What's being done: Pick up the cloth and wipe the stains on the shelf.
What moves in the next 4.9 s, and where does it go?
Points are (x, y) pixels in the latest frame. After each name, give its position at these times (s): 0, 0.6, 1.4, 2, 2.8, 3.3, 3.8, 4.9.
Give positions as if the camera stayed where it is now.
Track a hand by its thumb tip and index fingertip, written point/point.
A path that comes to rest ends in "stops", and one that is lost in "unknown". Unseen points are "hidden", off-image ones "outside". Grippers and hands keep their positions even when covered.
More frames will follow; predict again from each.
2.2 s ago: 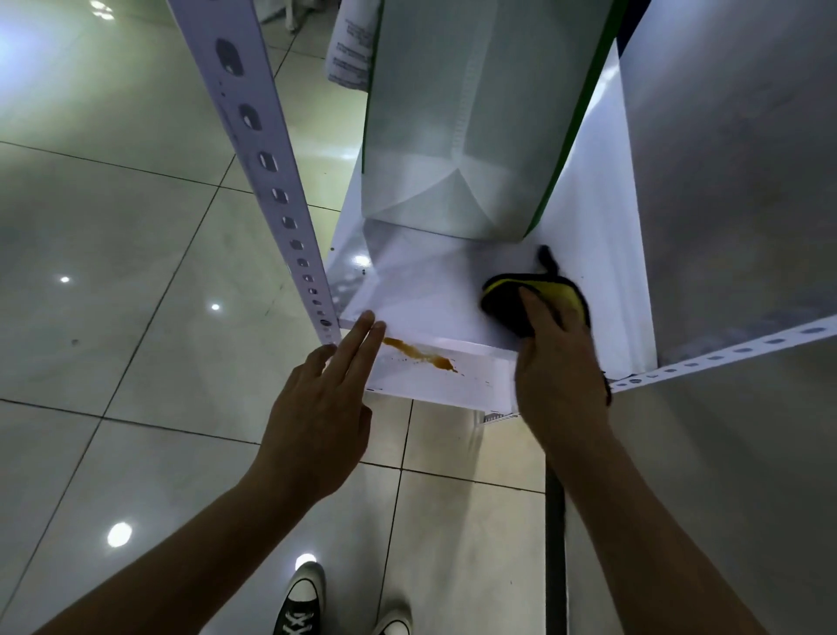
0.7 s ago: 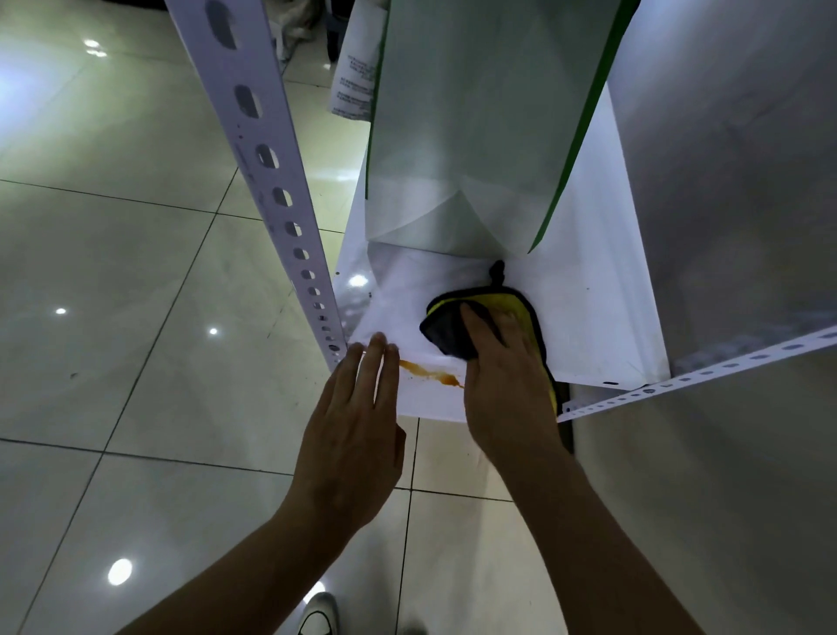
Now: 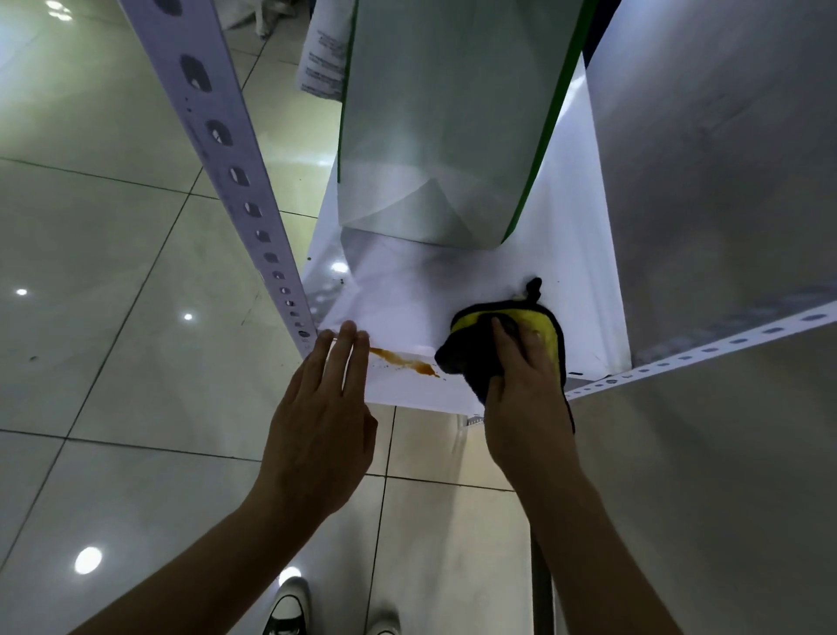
yellow and dark gray cloth: (504, 346) (511, 345) (494, 347) (493, 427) (455, 382) (461, 376) (418, 359) (457, 362)
left hand: (359, 419)/(354, 340) (370, 409)/(351, 340) (356, 420)/(354, 342) (388, 474)/(390, 416) (380, 440)/(386, 398) (389, 443)/(387, 397) (387, 435)/(386, 394) (376, 431)/(382, 402)
right hand: (502, 375)/(498, 321) (518, 354)/(514, 310) (502, 366)/(490, 315) (518, 461)/(505, 414) (466, 399)/(466, 371) (450, 385)/(459, 365) (410, 365)/(411, 347) (455, 368)/(452, 349)

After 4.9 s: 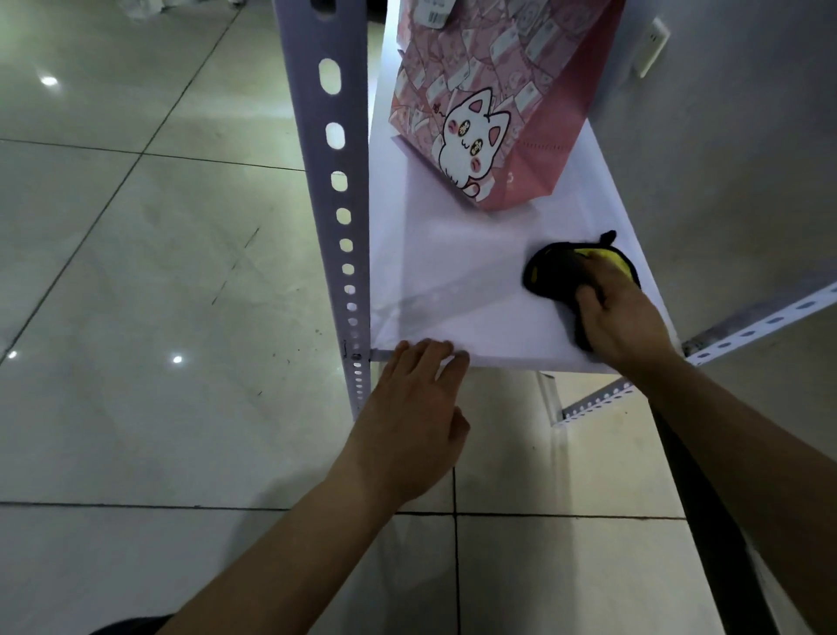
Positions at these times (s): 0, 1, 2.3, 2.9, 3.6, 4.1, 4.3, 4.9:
yellow and dark gray cloth: (578, 278) (445, 266) (549, 274) (478, 267) (557, 290) (567, 320) (558, 344) (805, 540)
left hand: (460, 406)/(463, 350) (457, 412)/(443, 349) (459, 431)/(447, 406) (474, 422)/(449, 403) (472, 412)/(444, 411) (476, 405)/(457, 368) (477, 421)/(459, 376) outside/(741, 471)
right hand: (579, 287)/(564, 259) (437, 285)/(421, 253) (543, 293)/(536, 258) (466, 282)/(461, 250) (553, 304)/(554, 270) (562, 363)/(560, 299) (563, 388)/(550, 325) outside/(791, 475)

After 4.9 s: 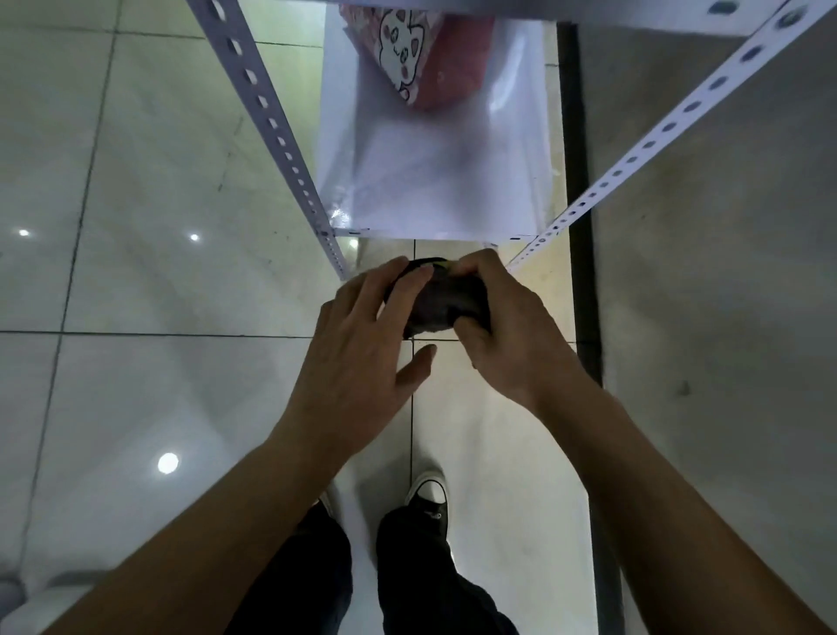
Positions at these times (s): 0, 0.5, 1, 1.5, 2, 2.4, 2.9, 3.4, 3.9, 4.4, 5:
yellow and dark gray cloth: (442, 296) (502, 310) outside hidden hidden hidden hidden hidden hidden hidden hidden
left hand: (428, 353)/(420, 274) (538, 350)/(575, 247) unknown
right hand: (465, 321)/(453, 278) (806, 377)/(784, 187) unknown

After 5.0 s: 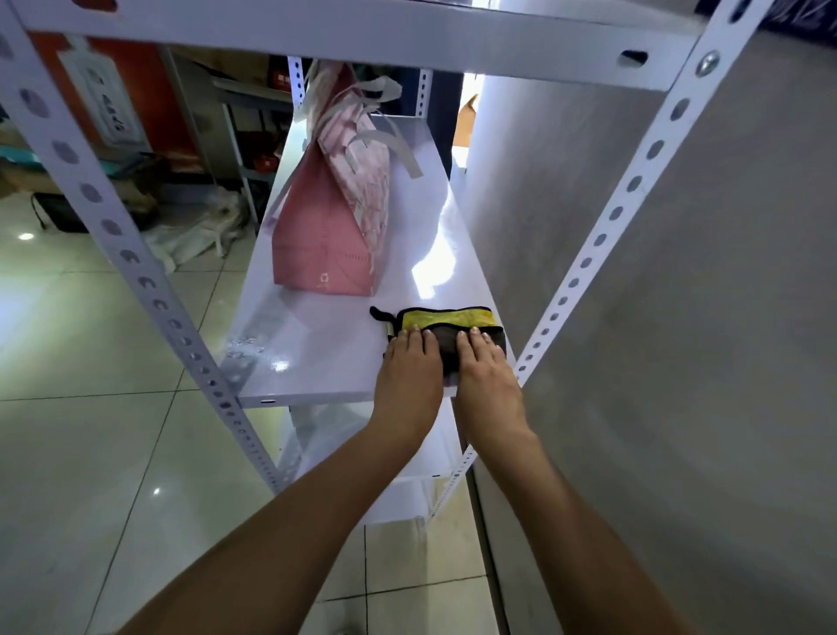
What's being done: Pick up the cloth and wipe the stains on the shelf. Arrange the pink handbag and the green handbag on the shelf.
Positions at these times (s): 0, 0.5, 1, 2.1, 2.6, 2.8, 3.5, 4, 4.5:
yellow and dark gray cloth: (445, 335) (450, 341) (414, 343) stops
left hand: (427, 358)/(424, 319) (424, 394)/(423, 353) (313, 488)/(315, 455) outside outside outside outside (8, 122)/(26, 121) (91, 74)/(105, 75)
right hand: (467, 372)/(467, 320) (466, 396)/(461, 356) (361, 470)/(348, 431) outside outside outside outside (55, 137)/(67, 129) (121, 78)/(134, 73)

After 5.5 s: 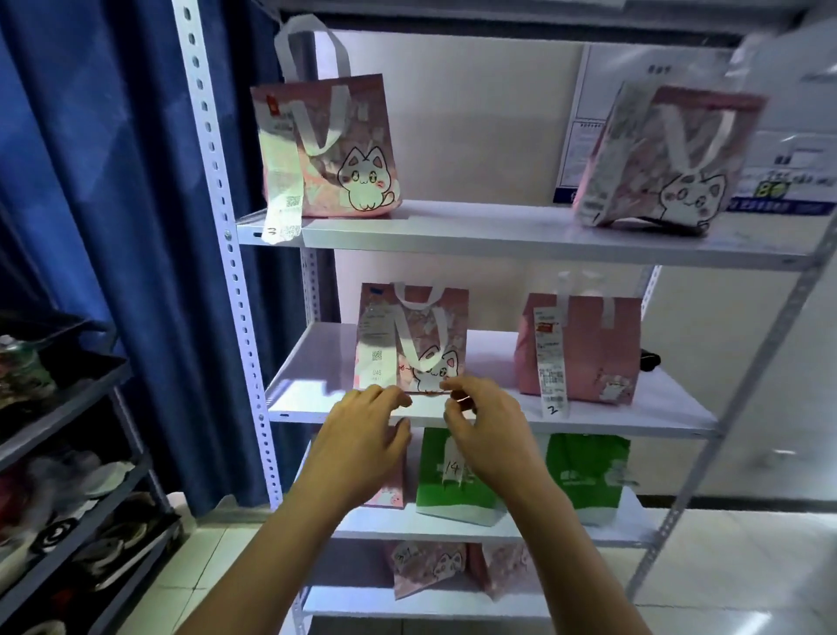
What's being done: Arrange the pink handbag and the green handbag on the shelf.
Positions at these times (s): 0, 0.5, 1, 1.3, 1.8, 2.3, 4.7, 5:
pink cat handbag with folded top flap: (674, 160) (674, 160) (674, 160) (674, 160) (671, 161) (634, 158) hidden hidden
left hand: (416, 409)/(418, 394) (531, 347)/(532, 333) (619, 269)/(621, 256) (639, 205)/(639, 185) (596, 192)/(586, 180) (565, 195)/(556, 184) unknown
right hand: (452, 395)/(446, 377) (570, 329)/(561, 314) (665, 264)/(654, 251) (708, 215)/(709, 194) (720, 198)/(723, 190) (683, 194)/(689, 181) unknown

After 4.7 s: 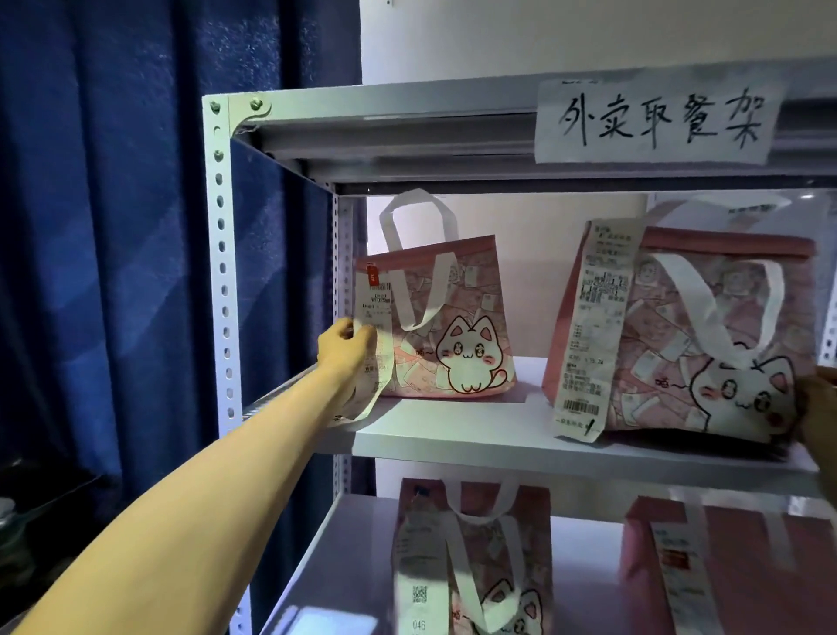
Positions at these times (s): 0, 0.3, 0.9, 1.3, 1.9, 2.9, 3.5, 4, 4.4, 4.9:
pink cat handbag with folded top flap: hidden hidden outside (828, 349) (777, 344) (441, 334) (393, 321) (391, 319) (394, 318) (401, 320)
pink handbag with sitting cat print: hidden hidden (635, 324) (600, 324) stops

